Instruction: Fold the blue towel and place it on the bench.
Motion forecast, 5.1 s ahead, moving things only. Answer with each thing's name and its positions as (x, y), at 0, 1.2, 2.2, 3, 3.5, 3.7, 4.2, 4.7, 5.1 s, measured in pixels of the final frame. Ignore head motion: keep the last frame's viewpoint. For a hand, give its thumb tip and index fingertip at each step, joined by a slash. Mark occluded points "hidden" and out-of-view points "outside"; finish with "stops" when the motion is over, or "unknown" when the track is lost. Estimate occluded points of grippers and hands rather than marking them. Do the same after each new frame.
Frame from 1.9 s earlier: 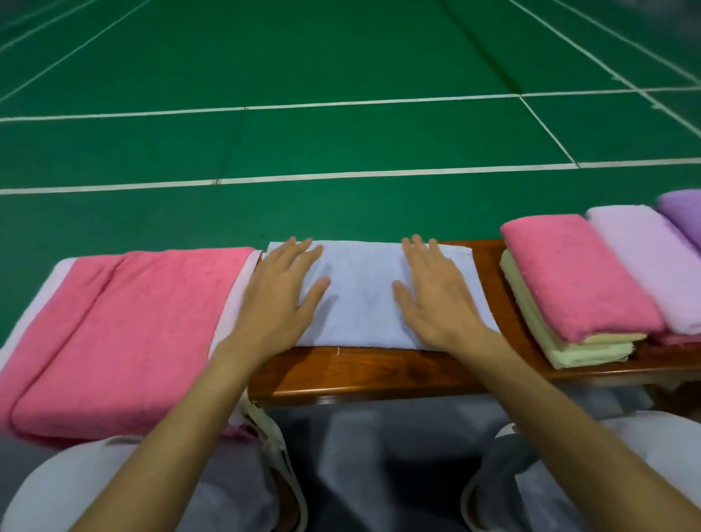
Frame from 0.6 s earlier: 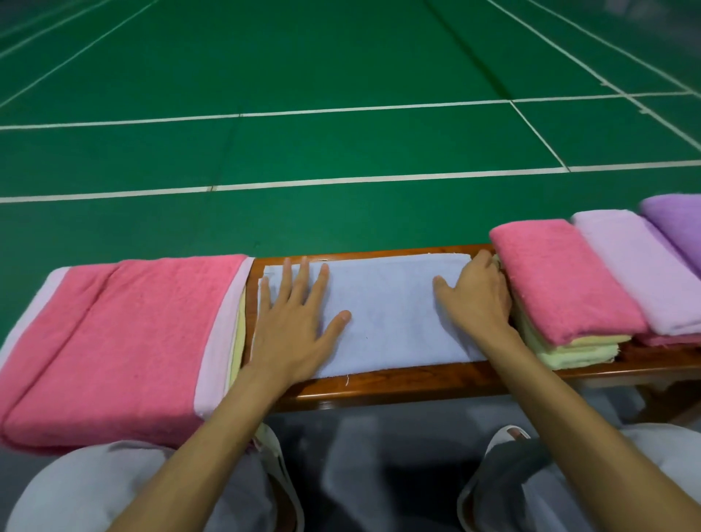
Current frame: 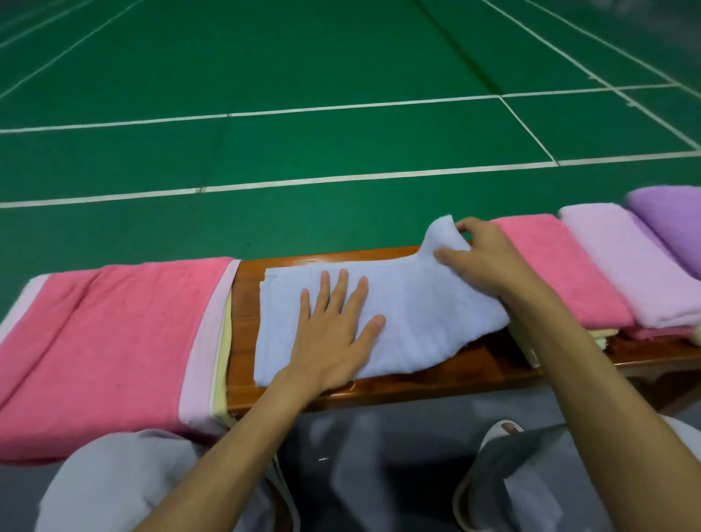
light blue towel: (383, 313) (331, 321) (331, 321) (358, 325) (356, 315) (357, 314) (357, 314) (364, 310) (428, 277)
left hand: (376, 314)/(362, 274) (324, 294)/(311, 251) (336, 312)/(324, 267) (308, 308)/(312, 329) (309, 288)/(287, 278) (353, 327)/(351, 286) (324, 310)/(292, 294) (340, 306)/(326, 290) (398, 244)/(383, 237)
right hand: (439, 251)/(446, 236) (336, 292)/(340, 247) (363, 383)/(364, 300) (399, 301)/(422, 321) (405, 274)/(421, 277) (360, 335)/(361, 290) (393, 305)/(396, 272) (391, 310)/(401, 311) (461, 286)/(458, 268)

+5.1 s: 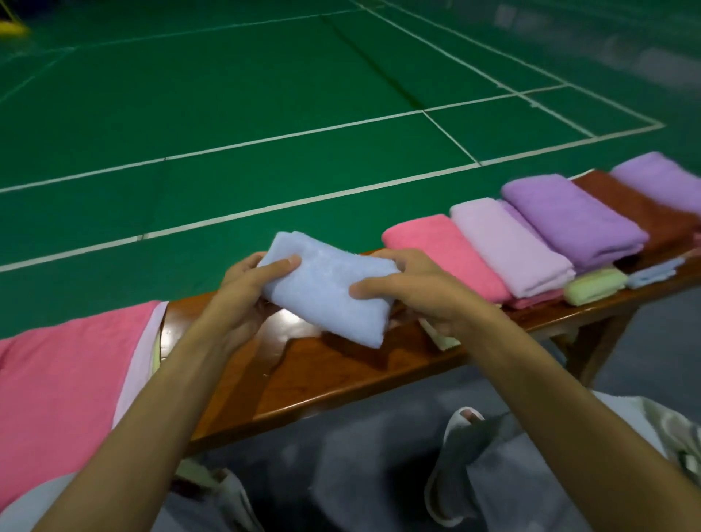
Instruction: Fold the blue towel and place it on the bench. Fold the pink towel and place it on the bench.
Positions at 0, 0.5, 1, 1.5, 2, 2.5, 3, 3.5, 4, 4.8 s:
light blue towel: (328, 287) (509, 218) (515, 232) (507, 224) stops
bright pink towel: (60, 395) (60, 395) (60, 395) (60, 395) (60, 395) (60, 395) (26, 430) (12, 444) (254, 369) (297, 356)
left hand: (299, 263)/(293, 258) (501, 182)/(470, 188) (503, 191)/(473, 196) (551, 230)/(541, 208) (533, 210)/(519, 171) (203, 311)/(204, 274) outside outside (129, 318)/(128, 328) (222, 337)/(197, 309)
right hand: (351, 291)/(354, 275) (545, 218)/(554, 210) (551, 231)/(562, 237) (545, 242)/(541, 203) (519, 216)/(522, 162) (248, 300)/(270, 263) (117, 359)/(148, 364) (145, 309)/(135, 318) (337, 255)/(331, 265) (334, 306)/(347, 269)

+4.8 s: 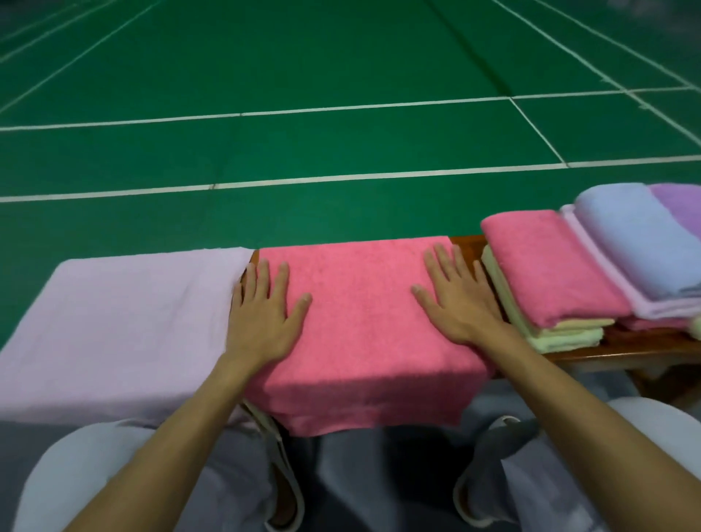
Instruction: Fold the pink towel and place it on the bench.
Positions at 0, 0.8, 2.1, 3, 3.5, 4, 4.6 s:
bright pink towel: (367, 327) (362, 328) (365, 319) (352, 255) (358, 315) stops
left hand: (303, 293)/(279, 262) (257, 291)/(259, 270) (241, 306)/(241, 296) (227, 277)/(211, 278) (265, 368)/(253, 372) (340, 301)/(333, 266) (292, 294)/(260, 277)
right hand: (417, 285)/(431, 251) (447, 270)/(442, 238) (479, 279)/(467, 270) (496, 259)/(489, 263) (468, 375)/(483, 379) (371, 307)/(375, 262) (422, 278)/(451, 251)

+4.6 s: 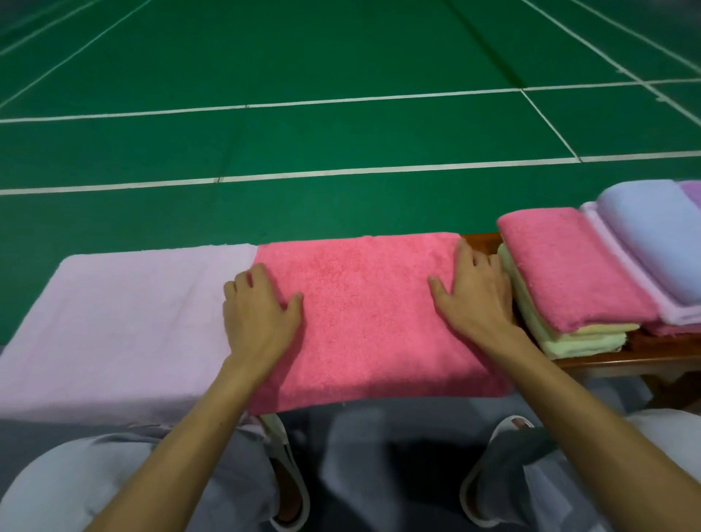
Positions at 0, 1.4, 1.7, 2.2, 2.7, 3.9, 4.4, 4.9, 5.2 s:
bright pink towel: (370, 318) (372, 286) (372, 237) (375, 299) (377, 299) (390, 299) (360, 305) (352, 306) (352, 306)
left hand: (299, 292)/(267, 274) (245, 256)/(246, 238) (249, 209)/(252, 189) (272, 353)/(278, 344) (371, 291)/(363, 257) (404, 306)/(388, 264) (350, 263)/(369, 251) (312, 269)/(291, 252) (348, 318)/(343, 276)
right hand: (433, 277)/(463, 249) (478, 255)/(474, 231) (487, 195)/(479, 190) (490, 329)/(482, 311) (373, 298)/(368, 263) (459, 256)/(474, 239) (360, 245)/(369, 201) (355, 297)/(365, 246) (362, 311)/(361, 266)

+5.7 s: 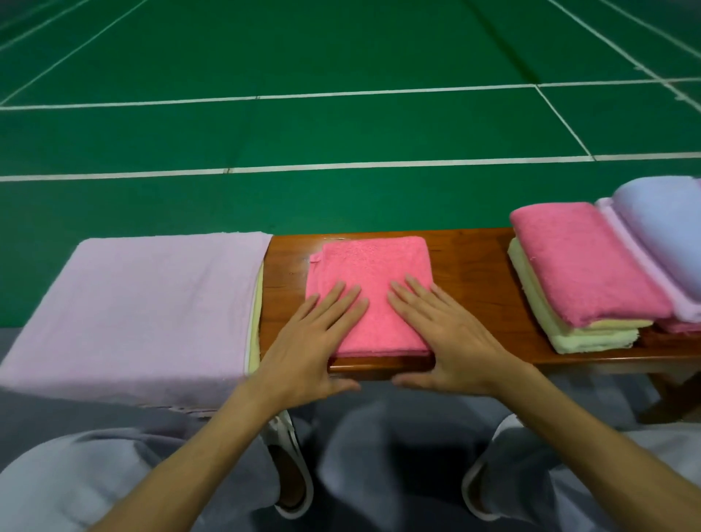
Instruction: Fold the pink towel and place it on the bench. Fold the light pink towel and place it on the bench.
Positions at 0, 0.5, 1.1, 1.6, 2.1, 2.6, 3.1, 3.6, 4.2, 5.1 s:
bright pink towel: (370, 296) (380, 305) (377, 302) (438, 273) (698, 187) outside outside outside stops
left hand: (368, 383)/(363, 295) (350, 294)/(345, 297) (356, 292)/(320, 302) (406, 265)/(401, 262) (663, 148)/(674, 136) outside outside outside (414, 237)/(401, 197) (52, 299)/(58, 296)
right hand: (392, 369)/(392, 288) (417, 297)/(422, 298) (407, 285)/(442, 297) (479, 273)/(490, 252) outside outside outside outside (404, 241)/(413, 202) (246, 269)/(244, 275)

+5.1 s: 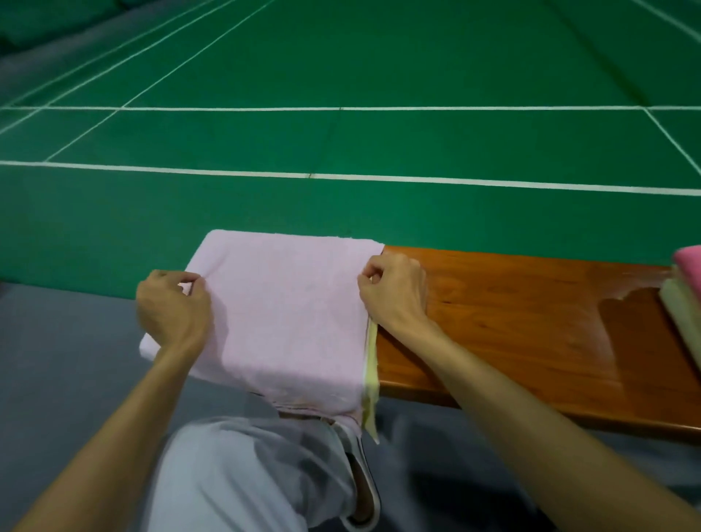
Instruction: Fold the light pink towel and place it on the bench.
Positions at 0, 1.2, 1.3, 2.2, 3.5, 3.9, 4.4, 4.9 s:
light pink towel with striped hem: (274, 318) (439, 336) (447, 339) (506, 347) (507, 351) (511, 350) (559, 353) (562, 338)
yellow towel with white trim: (371, 367) (297, 314) (302, 314) (307, 318) stops
left hand: (193, 282)/(196, 280) (373, 290)/(336, 267) (370, 293)/(343, 265) (461, 297)/(429, 259) (450, 326)/(431, 272) (408, 307)/(393, 320) (441, 272)/(432, 253) (409, 248)/(405, 251)
right hand: (366, 277)/(364, 282) (568, 296)/(552, 292) (593, 294)/(581, 292) (544, 313)/(561, 274) (620, 314)/(640, 301) (606, 311)/(625, 307) outside/(690, 271) outside

